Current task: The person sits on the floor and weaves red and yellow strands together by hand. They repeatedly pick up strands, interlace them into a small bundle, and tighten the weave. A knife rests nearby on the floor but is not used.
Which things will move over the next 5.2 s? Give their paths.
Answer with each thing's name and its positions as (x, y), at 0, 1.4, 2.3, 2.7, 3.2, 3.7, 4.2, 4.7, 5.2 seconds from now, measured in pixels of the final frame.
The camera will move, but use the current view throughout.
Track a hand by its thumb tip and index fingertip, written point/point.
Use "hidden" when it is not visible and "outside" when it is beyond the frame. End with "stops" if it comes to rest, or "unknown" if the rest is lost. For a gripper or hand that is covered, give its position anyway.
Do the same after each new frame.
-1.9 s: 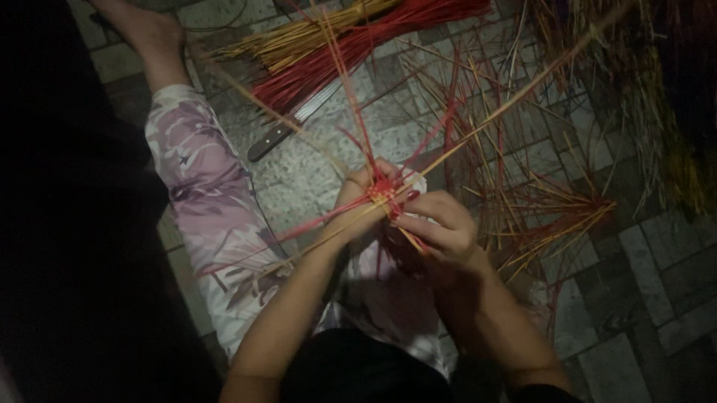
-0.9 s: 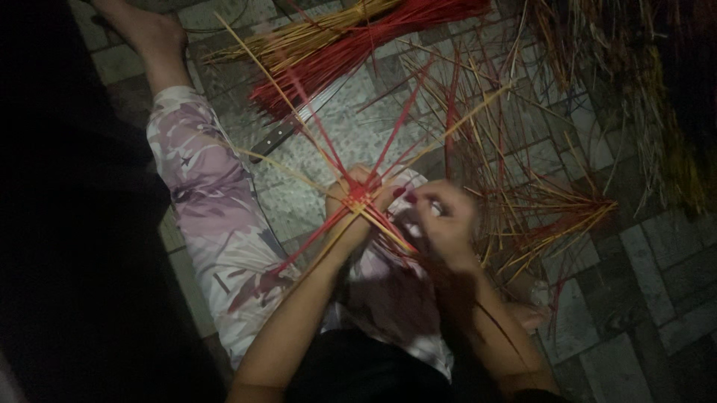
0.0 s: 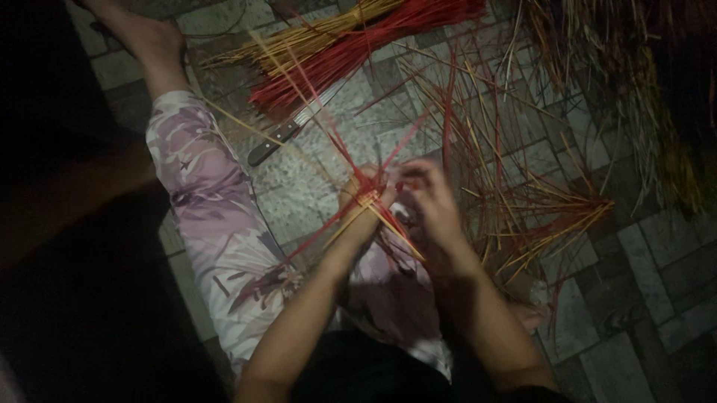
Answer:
red and yellow woven strand bundle: (369, 195) (378, 209) (403, 222) (398, 223) (390, 214) (393, 207) (399, 204) (399, 197) (398, 195)
left hand: (394, 187)/(383, 183) (333, 152)/(355, 163) (357, 133)/(368, 145) (391, 196)/(377, 186) (387, 186)/(377, 189) (388, 193)/(384, 193) (400, 195)/(395, 188) (392, 192)/(393, 187) (393, 194)/(394, 187)
right hand: (407, 188)/(398, 174) (384, 225)/(373, 214) (413, 243)/(412, 255) (403, 234)/(397, 247) (469, 148)/(467, 146) (484, 142)/(491, 140) (464, 182)/(463, 175) (416, 192)/(417, 186) (410, 191)/(410, 185)

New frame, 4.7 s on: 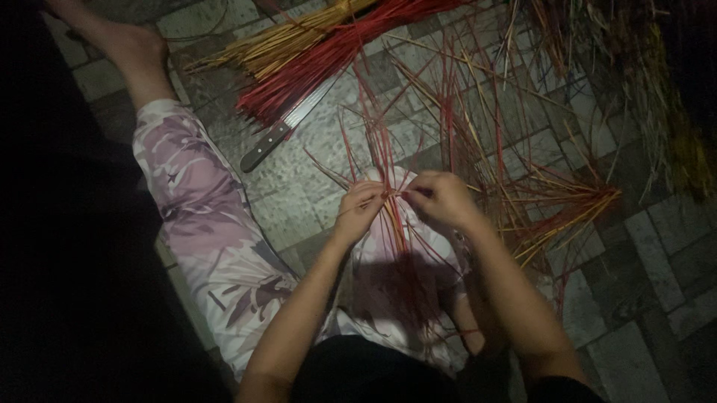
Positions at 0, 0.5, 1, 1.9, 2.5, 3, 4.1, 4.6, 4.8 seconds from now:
left hand: (385, 196)/(386, 191) (386, 199)/(387, 192) (386, 197)/(386, 193) (380, 194)/(387, 189) (382, 197)/(386, 191) (378, 197)/(387, 189) (376, 197)/(382, 191) (374, 196)/(374, 185) (375, 195)/(369, 185)
right hand: (408, 197)/(409, 190) (402, 195)/(402, 189) (400, 201)/(399, 190) (399, 196)/(400, 190) (397, 186)/(397, 179) (394, 203)/(392, 195) (388, 184)/(388, 177) (385, 200)/(385, 171) (385, 189)/(388, 184)

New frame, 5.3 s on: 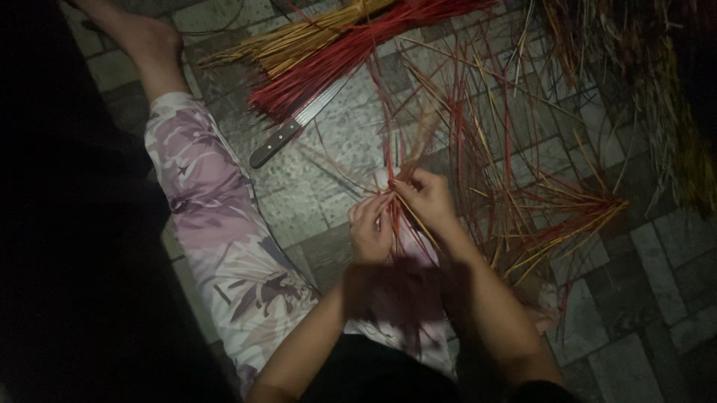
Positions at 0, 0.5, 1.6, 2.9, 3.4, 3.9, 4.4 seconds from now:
red and yellow woven strand bundle: (392, 193) (377, 198) (372, 214) (371, 213) (351, 197) (381, 211) (411, 205)
left hand: (385, 211)/(384, 200) (388, 210)/(394, 201) (407, 219)/(389, 200) (398, 215)/(384, 208) (368, 179)/(349, 163) (338, 165)/(354, 180) (365, 144)/(360, 146)
right hand: (396, 185)/(395, 182) (407, 206)/(401, 195) (387, 226)/(388, 216) (381, 214)/(388, 193) (385, 211)/(370, 218) (418, 230)/(413, 233) (448, 260)/(451, 226)

